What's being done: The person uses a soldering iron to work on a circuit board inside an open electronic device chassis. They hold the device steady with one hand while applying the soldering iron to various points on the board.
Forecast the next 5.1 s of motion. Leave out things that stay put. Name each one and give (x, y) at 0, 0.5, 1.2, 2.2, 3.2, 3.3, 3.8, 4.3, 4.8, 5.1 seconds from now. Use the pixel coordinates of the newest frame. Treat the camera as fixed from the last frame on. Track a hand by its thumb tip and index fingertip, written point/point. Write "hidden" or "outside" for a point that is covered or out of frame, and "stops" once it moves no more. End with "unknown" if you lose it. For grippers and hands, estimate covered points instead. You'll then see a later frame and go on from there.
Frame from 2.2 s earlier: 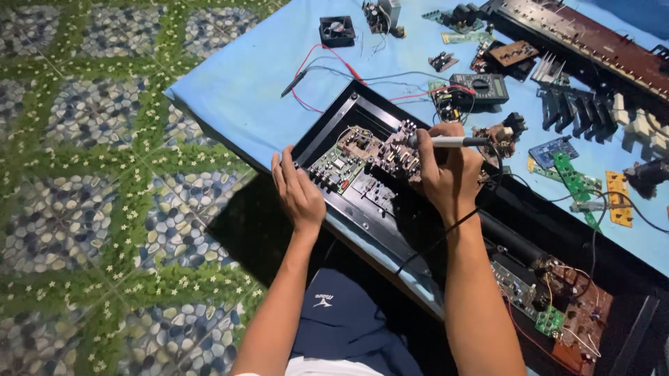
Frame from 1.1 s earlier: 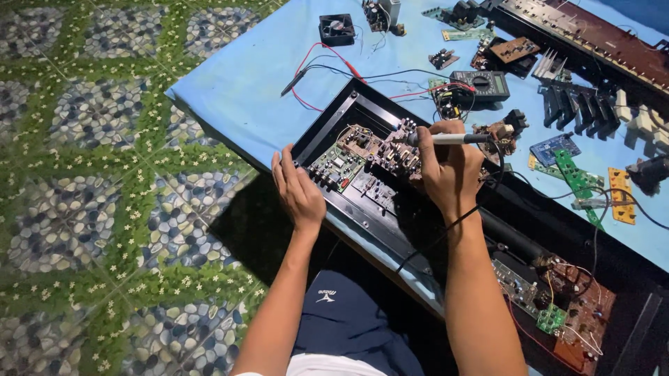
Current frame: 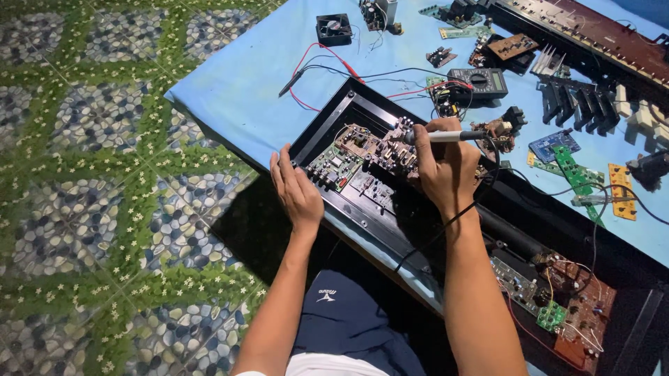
white and grey soldering iron: (433, 137) (434, 137) (435, 137) (433, 138) (433, 138) (432, 141) (431, 141) (428, 140) (511, 174) (546, 206)
left hand: (297, 168)/(289, 145) (345, 174)/(335, 151) (373, 175)/(362, 154) (383, 175)/(376, 152) (326, 134)/(320, 116) (301, 124)/(297, 112) (295, 131)/(302, 147) (293, 131)/(299, 142) (295, 135)/(297, 147) (289, 136)/(297, 150)
right hand: (417, 126)/(426, 132) (417, 125)/(427, 132) (417, 125)/(427, 131) (415, 126)/(426, 133) (415, 127)/(427, 133) (415, 128)/(426, 134) (413, 128)/(424, 136) (410, 128)/(423, 134) (490, 157)/(500, 160) (527, 190)/(534, 192)

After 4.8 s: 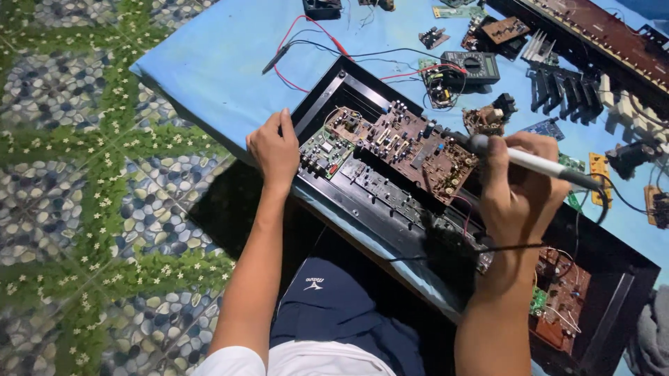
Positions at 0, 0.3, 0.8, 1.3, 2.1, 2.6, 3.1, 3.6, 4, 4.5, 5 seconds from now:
white and grey soldering iron: (514, 158) (545, 189) (546, 214) (540, 211) (539, 212) (535, 210) stops
left hand: (285, 112)/(287, 126) (280, 113)/(288, 129) (275, 116)/(284, 128) stops
right hand: (494, 140)/(504, 143) (527, 174)/(534, 176) (537, 197)/(539, 203) (529, 192)/(532, 198) (532, 194)/(532, 196) (527, 193)/(527, 195) stops

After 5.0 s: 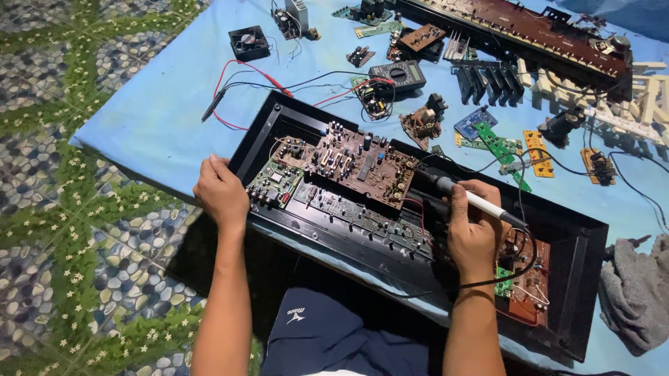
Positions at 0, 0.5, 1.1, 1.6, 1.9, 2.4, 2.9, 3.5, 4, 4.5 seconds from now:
white and grey soldering iron: (467, 196) (467, 196) (464, 196) (463, 198) (464, 199) (468, 198) (466, 198) (461, 203) stops
right hand: (456, 183)/(458, 186) (455, 183)/(459, 185) (454, 187)/(459, 186) (450, 192)/(455, 188) (452, 192)/(457, 188) (455, 191)/(458, 186) (454, 192)/(458, 188) (448, 195)/(453, 190) (441, 198)/(448, 193) (443, 198)/(450, 192)

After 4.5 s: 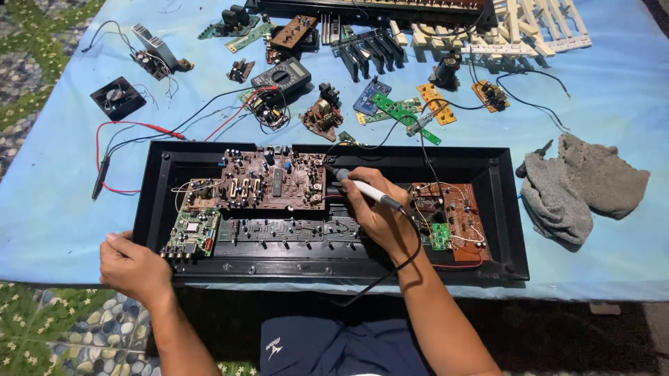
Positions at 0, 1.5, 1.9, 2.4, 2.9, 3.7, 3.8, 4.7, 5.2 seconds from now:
white and grey soldering iron: (360, 186) (384, 227) stops
right hand: (344, 184)/(350, 175) (371, 220)/(373, 215) (371, 218)/(372, 214) (372, 219)/(376, 213) (370, 219)/(374, 214) (376, 217)/(379, 212) stops

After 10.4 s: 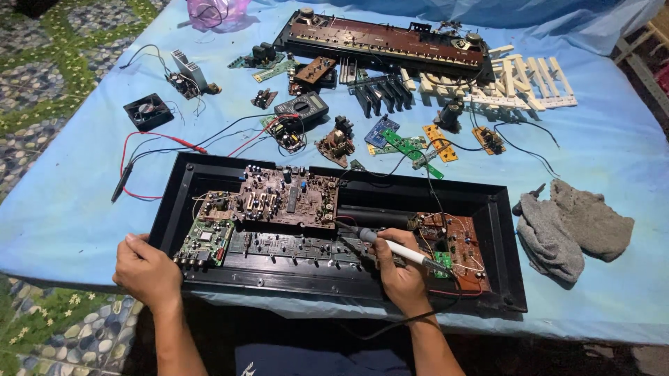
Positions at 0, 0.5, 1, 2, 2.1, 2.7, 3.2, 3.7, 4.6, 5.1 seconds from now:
white and grey soldering iron: (387, 244) (388, 245) (391, 247) (371, 261) (367, 262) (359, 264) stops
right hand: (376, 243)/(379, 234) (375, 244)/(380, 234) (379, 246)/(383, 237) (359, 258)/(364, 250) (355, 259)/(361, 251) (346, 258)/(350, 253) (346, 261)/(350, 256) (346, 260)/(347, 255) (343, 268)/(348, 258) (343, 268)/(349, 258)

